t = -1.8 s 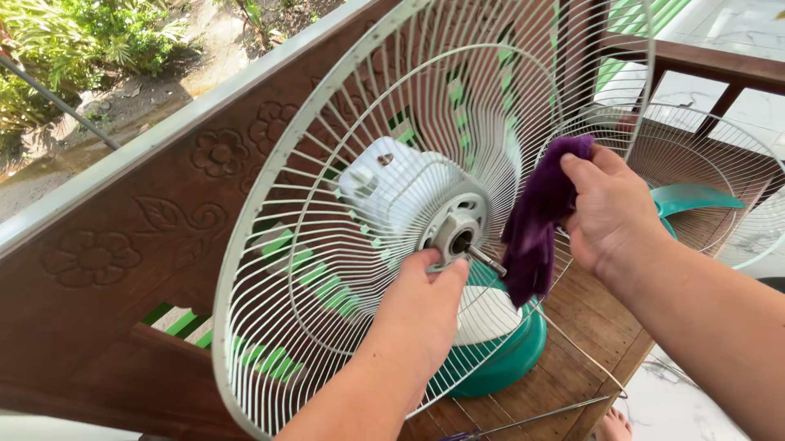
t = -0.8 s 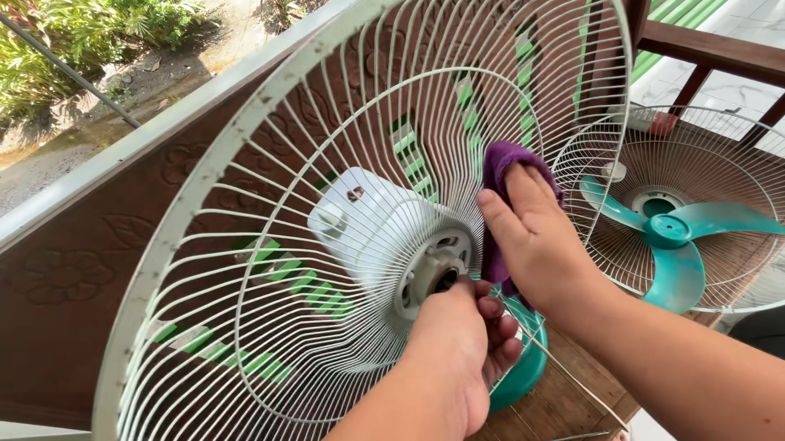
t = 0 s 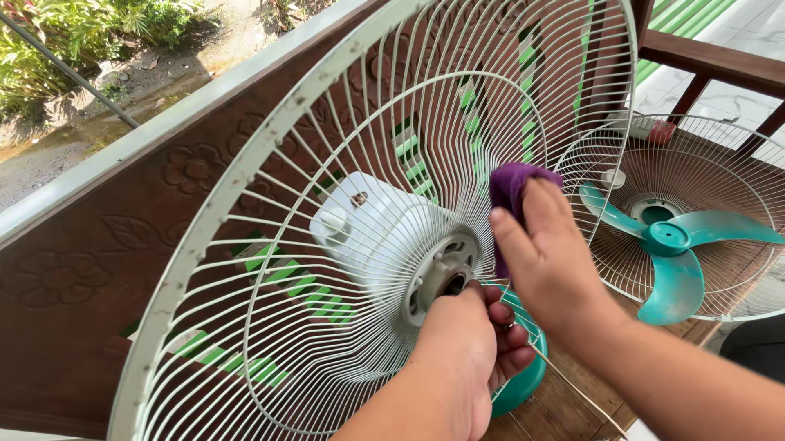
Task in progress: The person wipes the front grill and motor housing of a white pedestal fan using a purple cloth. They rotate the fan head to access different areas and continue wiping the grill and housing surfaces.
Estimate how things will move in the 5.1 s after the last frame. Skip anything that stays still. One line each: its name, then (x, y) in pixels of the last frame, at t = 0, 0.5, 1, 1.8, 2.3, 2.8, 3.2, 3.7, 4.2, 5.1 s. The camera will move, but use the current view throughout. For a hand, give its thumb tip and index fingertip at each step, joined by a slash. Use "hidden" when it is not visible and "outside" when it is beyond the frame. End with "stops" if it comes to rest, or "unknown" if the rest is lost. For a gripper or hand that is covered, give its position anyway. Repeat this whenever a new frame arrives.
purple cloth: (515, 190) (525, 170) (525, 164) (528, 177) (528, 201) (533, 197) (531, 213) (514, 242) (535, 190) (517, 209)
right hand: (500, 217)/(503, 190) (492, 197)/(515, 161) (491, 192)/(513, 149) (502, 203)/(518, 172) (497, 230)/(509, 215) (498, 230)/(500, 206) (504, 234)/(509, 206) (505, 278)/(491, 258) (512, 221)/(518, 186) (500, 248)/(501, 216)

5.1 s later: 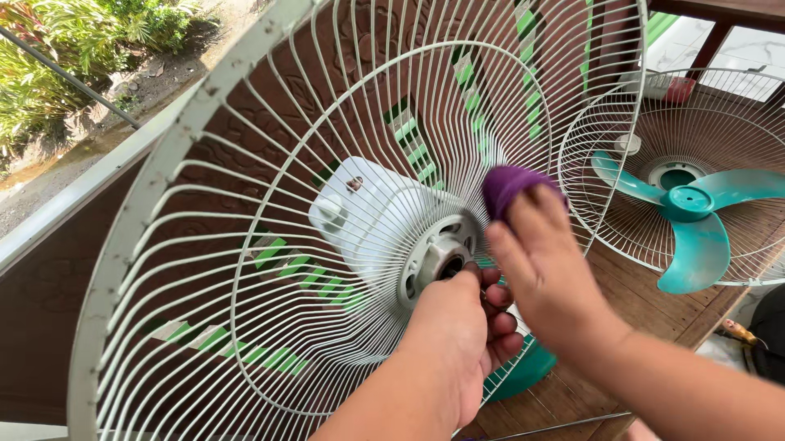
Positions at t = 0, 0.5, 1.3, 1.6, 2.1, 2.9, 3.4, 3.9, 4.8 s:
purple cloth: (513, 190) (527, 181) (534, 216) (530, 222) (542, 240) (535, 247) (536, 248) (542, 250) (585, 220)
right hand: (496, 232)/(498, 198) (526, 179)/(518, 162) (531, 223)/(520, 217) (519, 243)/(514, 232) (515, 280)/(517, 244) (508, 284)/(515, 246) (503, 290)/(514, 274) (535, 273)/(544, 244) (558, 264)/(553, 228)

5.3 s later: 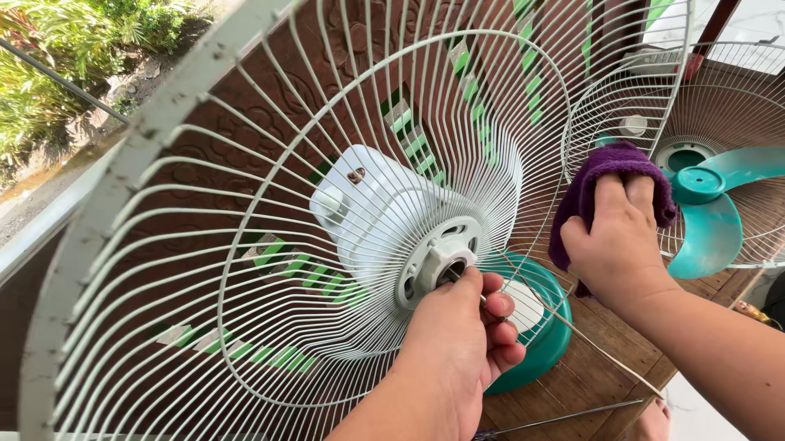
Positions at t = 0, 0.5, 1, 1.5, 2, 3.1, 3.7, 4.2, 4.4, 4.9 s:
purple cloth: (607, 178) (578, 188) (595, 178) (594, 183) (596, 177) (624, 152) (619, 166) (641, 97) (641, 35) outside
right hand: (575, 220)/(601, 175) (553, 234)/(566, 191) (566, 213)/(582, 179) (568, 219)/(584, 187) (569, 219)/(588, 187) (614, 178)/(637, 132) (613, 188)/(634, 137) (628, 136)/(647, 72) (619, 93)/outside (552, 41)/outside

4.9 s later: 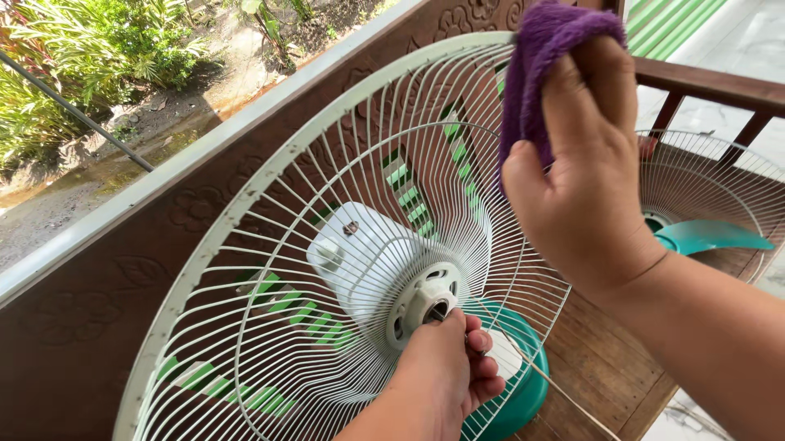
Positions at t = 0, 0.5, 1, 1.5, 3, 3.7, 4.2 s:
purple cloth: (540, 67) (445, 53) (297, 103) (361, 93) (190, 272) (525, 95) (614, 159)
white fan with teal base: (423, 294) (422, 291) (416, 292) (369, 324) (267, 430) (321, 392) (367, 347)
left hand: (455, 314)/(476, 330) (458, 312)/(475, 327) (451, 313)/(469, 328) (264, 388)/(270, 339) (142, 346)/(105, 343) (155, 325)/(124, 314) (155, 319)/(126, 313)
right hand: (536, 135)/(532, 38) (437, 171)/(368, 82) (312, 209)/(268, 148) (371, 101)/(330, 55) (159, 308)/(146, 278) (557, 15)/(541, 2) (647, 95)/(642, 98)

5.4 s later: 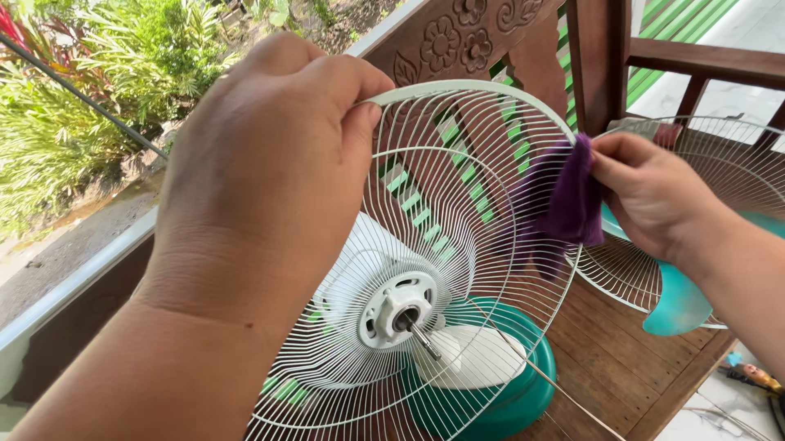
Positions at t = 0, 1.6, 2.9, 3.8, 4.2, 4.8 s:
purple cloth: (564, 202) (547, 341) outside outside (365, 413) (450, 425)
white fan with teal base: (397, 304) (392, 327) (392, 316) (394, 318) (396, 311) (391, 301)
left hand: (370, 106)/(374, 91) (326, 190)/(316, 169) outside/(246, 419) (211, 432)/(245, 417) (203, 415)/(235, 389) (185, 412)/(216, 387)
right hand: (588, 148)/(578, 150) (565, 312)/(566, 306) outside/(271, 435) outside/(328, 427) (393, 375)/(377, 357) (479, 378)/(449, 355)

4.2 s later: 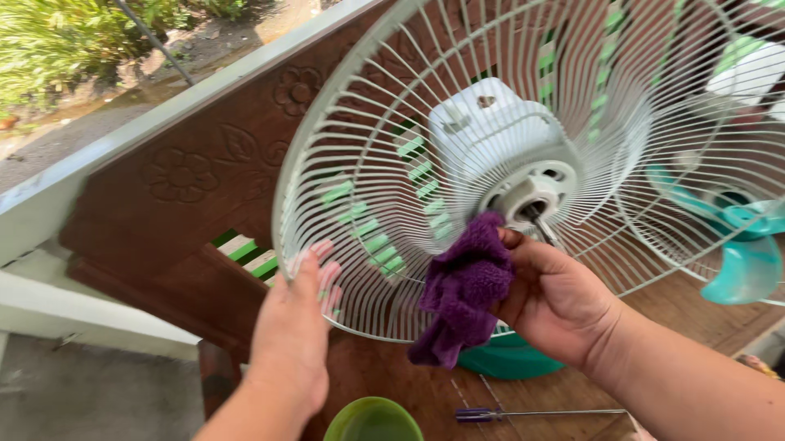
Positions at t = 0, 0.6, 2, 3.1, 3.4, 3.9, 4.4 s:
purple cloth: (466, 290) (603, 291) outside outside outside outside (775, 145)
white fan with teal base: (525, 190) (520, 179) (524, 186) (471, 201) (470, 217) (513, 210) (772, 87)
left hand: (305, 255)/(326, 246) (294, 243)/(314, 236) (539, 203)/(558, 208) (469, 225)/(479, 243) (471, 240)/(480, 263) (513, 234)/(475, 242) outside
right hand: (505, 257)/(488, 238) (657, 242)/(620, 218) outside outside outside outside (745, 90)/(657, 124)

